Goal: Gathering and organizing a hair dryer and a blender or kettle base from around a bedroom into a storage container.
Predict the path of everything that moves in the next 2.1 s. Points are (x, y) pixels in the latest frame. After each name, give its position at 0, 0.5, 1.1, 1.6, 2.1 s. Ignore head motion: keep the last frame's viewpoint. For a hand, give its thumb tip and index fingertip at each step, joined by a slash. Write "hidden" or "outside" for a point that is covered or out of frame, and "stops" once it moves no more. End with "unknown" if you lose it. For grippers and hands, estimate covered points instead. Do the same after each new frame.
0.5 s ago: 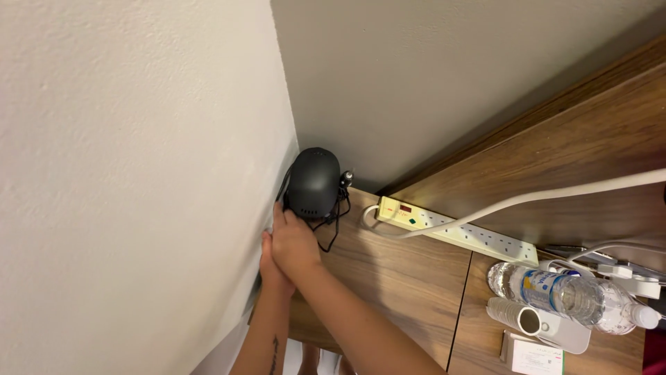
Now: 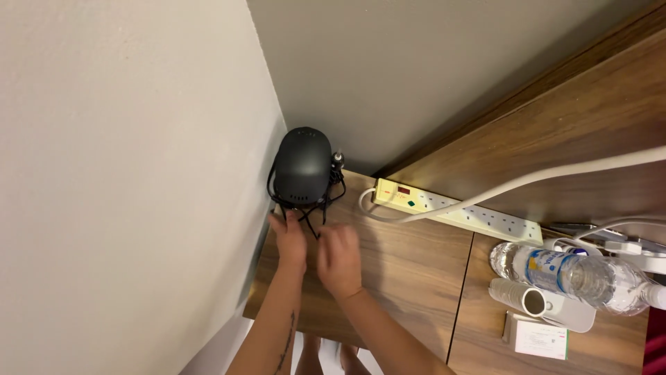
black appliance with power cord: (304, 172) (311, 163) (315, 171) (377, 271) hidden
left hand: (290, 210)/(274, 209) (304, 209)/(297, 196) (306, 235)/(286, 223) (375, 341)/(402, 350) outside
right hand: (324, 241)/(322, 226) (324, 190)/(334, 170) (318, 206)/(330, 201) outside outside

